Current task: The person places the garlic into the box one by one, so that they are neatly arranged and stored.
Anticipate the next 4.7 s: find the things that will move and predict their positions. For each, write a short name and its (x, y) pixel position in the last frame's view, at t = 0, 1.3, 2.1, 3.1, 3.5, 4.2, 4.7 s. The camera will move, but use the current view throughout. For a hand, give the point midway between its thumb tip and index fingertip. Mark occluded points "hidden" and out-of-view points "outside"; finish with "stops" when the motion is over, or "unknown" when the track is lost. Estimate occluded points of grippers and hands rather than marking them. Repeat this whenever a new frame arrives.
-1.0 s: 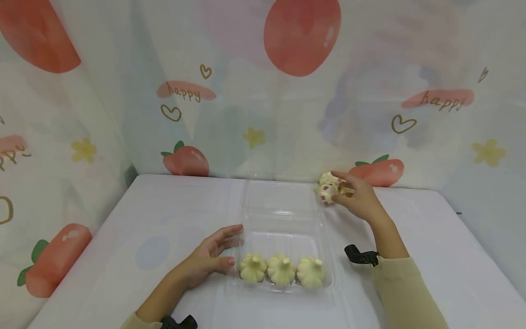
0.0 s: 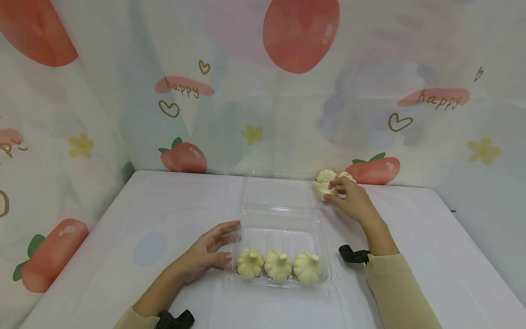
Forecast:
white garlic bulb: (327, 191) (336, 198) (336, 196) (310, 200) (308, 203) (305, 215) (304, 222)
right hand: (336, 191) (341, 195) (342, 195) (317, 197) (315, 201) (313, 214) (311, 220)

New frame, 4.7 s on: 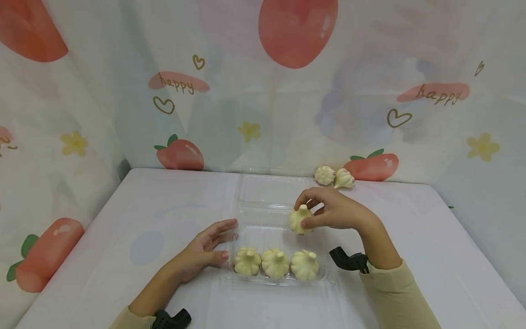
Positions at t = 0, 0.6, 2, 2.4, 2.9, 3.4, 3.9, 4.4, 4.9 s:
white garlic bulb: (301, 220) (298, 229) (296, 238) (298, 236) stops
right hand: (309, 218) (305, 227) (307, 236) (306, 228) (310, 213) (317, 199) (324, 187) (331, 181) (341, 173)

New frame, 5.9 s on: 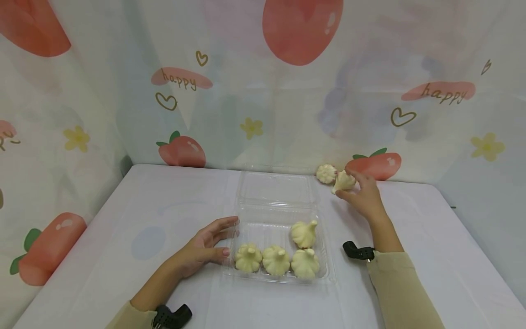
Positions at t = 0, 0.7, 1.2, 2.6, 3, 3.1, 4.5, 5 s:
white garlic bulb: (344, 182) (341, 192) (341, 188) (329, 182) (325, 180) (324, 180) (308, 184) (301, 189)
right hand: (350, 180) (351, 192) (348, 186) (335, 182) (332, 181) (331, 181) (315, 186) (309, 191)

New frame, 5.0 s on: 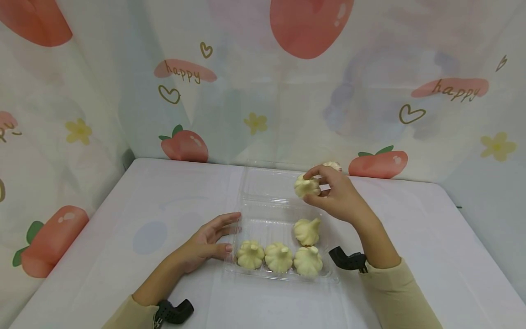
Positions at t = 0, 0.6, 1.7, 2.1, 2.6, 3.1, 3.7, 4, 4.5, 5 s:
white garlic bulb: (307, 186) (301, 190) (289, 213) (285, 220) (280, 230) stops
right hand: (313, 189) (308, 193) (299, 214) (297, 219) (297, 226) (303, 213) (330, 180) (340, 172) (346, 175) (335, 178)

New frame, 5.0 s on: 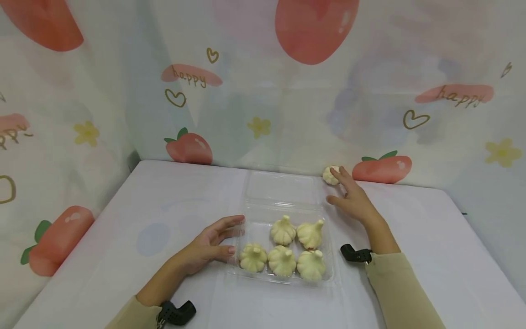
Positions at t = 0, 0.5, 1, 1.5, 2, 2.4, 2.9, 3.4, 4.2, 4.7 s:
white garlic bulb: (331, 175) (333, 183) (340, 194) (343, 200) (347, 205) (341, 203) (340, 190) (326, 185) (267, 215) (259, 226)
right hand: (338, 182) (342, 187) (345, 191) (341, 187) (347, 200) (344, 199) (344, 185) (329, 181) (271, 216) (266, 230)

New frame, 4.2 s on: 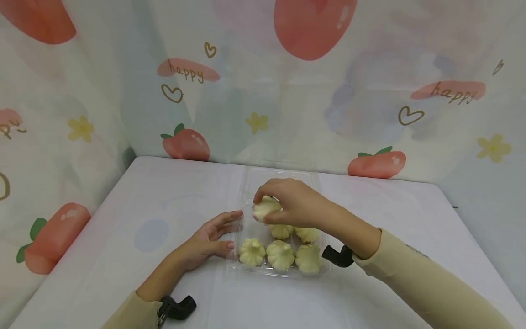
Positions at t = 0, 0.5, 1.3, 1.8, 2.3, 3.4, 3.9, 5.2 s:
white garlic bulb: (266, 210) (258, 222) stops
clear plastic clamshell box: (280, 228) (280, 228) (280, 228) (280, 228) (280, 228) (282, 227) (283, 226) (285, 238)
left hand: (248, 227) (248, 227) (248, 227) (249, 227) (248, 228) (249, 228) (248, 228) (246, 272)
right hand: (271, 212) (265, 225) (262, 227) (272, 212) (304, 194) (327, 189) (335, 191) (345, 227)

